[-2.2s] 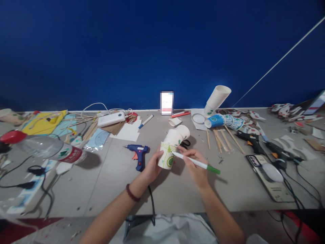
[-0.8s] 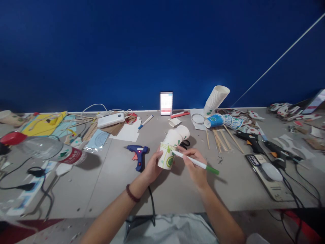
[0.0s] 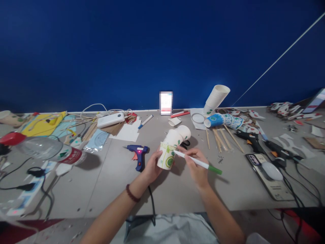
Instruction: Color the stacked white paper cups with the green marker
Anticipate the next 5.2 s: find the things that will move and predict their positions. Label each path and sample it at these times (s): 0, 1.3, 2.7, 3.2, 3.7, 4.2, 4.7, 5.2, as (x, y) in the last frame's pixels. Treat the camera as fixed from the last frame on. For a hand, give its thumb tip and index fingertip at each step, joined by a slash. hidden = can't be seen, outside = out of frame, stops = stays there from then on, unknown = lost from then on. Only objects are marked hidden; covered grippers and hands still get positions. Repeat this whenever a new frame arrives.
left hand: (164, 151)/(170, 146) (162, 149)/(172, 152) stops

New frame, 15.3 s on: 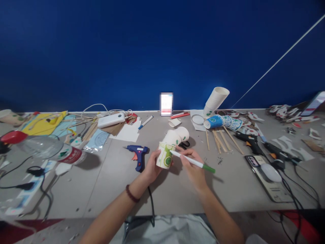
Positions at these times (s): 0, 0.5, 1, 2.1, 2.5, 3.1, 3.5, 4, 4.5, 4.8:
left hand: (162, 149)/(168, 148) (161, 149)/(168, 148) (162, 150)/(169, 150) (163, 149)/(166, 143) (163, 149)/(165, 141) stops
right hand: (180, 155)/(181, 156) (179, 157)/(181, 160) (182, 154)/(184, 157) (178, 156)/(178, 157) (175, 159)/(177, 161) (179, 156)/(179, 157) (176, 159)/(178, 161) (179, 157)/(179, 157) (176, 160)/(178, 163) (179, 158)/(179, 159)

